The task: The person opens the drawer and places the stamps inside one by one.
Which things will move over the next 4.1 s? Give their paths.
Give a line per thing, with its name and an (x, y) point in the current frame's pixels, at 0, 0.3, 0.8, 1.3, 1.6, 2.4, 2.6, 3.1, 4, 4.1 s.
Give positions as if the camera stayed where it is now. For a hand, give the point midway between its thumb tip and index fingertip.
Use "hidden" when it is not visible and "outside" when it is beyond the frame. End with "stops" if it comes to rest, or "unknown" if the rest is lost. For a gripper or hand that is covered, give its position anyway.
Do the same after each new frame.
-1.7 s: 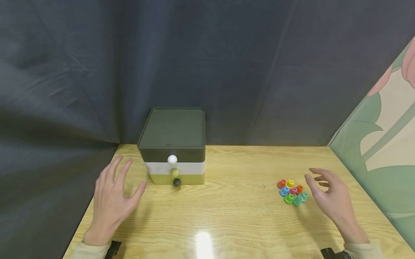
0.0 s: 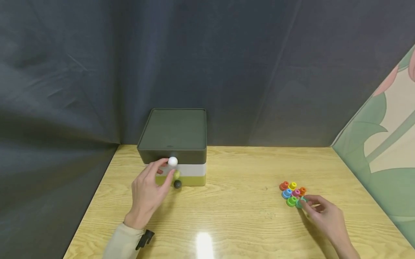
dark green drawer with white knob: (172, 157) (173, 157) (172, 158) (172, 162) (171, 166) (171, 175) (171, 177) (170, 180) (168, 186) (168, 186)
teal stamp: (300, 204) (301, 203) (302, 202) (302, 202) (303, 197) (297, 185) (293, 182) (281, 176) (258, 162) (254, 159)
left hand: (176, 167) (178, 165) (178, 165) (177, 170) (176, 174) (175, 182) (174, 184) (174, 189) (164, 191) (152, 183)
right hand: (307, 201) (305, 202) (306, 202) (307, 201) (307, 197) (301, 183) (297, 181) (286, 176) (263, 161) (258, 157)

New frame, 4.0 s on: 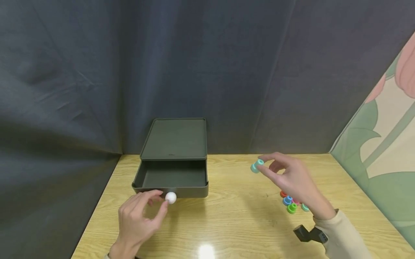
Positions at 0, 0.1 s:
left hand: (166, 196) (154, 188)

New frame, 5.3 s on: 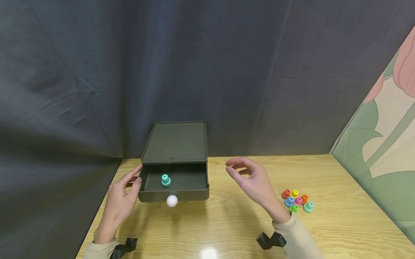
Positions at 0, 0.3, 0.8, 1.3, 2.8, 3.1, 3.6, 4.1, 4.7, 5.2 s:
teal stamp: (309, 207) (309, 207) (309, 207) (309, 207) (309, 207) (309, 207) (308, 205) (309, 205) (311, 201) (307, 197)
right hand: (232, 167) (242, 170) (256, 176) (268, 182) (317, 198) (316, 201) (314, 204) (315, 203) (320, 200) (315, 195)

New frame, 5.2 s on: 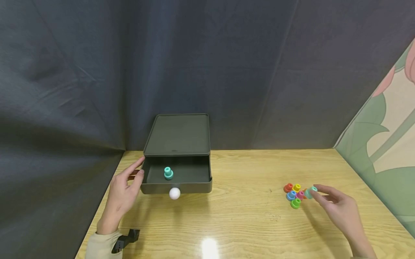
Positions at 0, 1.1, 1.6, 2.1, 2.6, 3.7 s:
teal stamp: (311, 192) (295, 176) (282, 172) (270, 168) (256, 165) (222, 157)
right hand: (318, 190) (302, 173) (288, 169) (276, 165) (262, 163) (227, 154)

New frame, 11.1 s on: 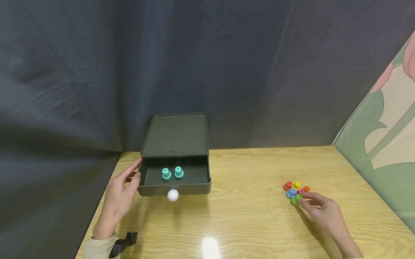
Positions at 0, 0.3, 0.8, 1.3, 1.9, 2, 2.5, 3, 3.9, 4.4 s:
green stamp: (296, 200) (297, 195) (291, 184) (282, 181) (270, 178) (268, 177) (257, 173) (243, 167) (204, 162) (192, 167)
right hand: (303, 198) (304, 194) (296, 182) (287, 177) (274, 175) (272, 174) (261, 170) (248, 165) (210, 158) (198, 164)

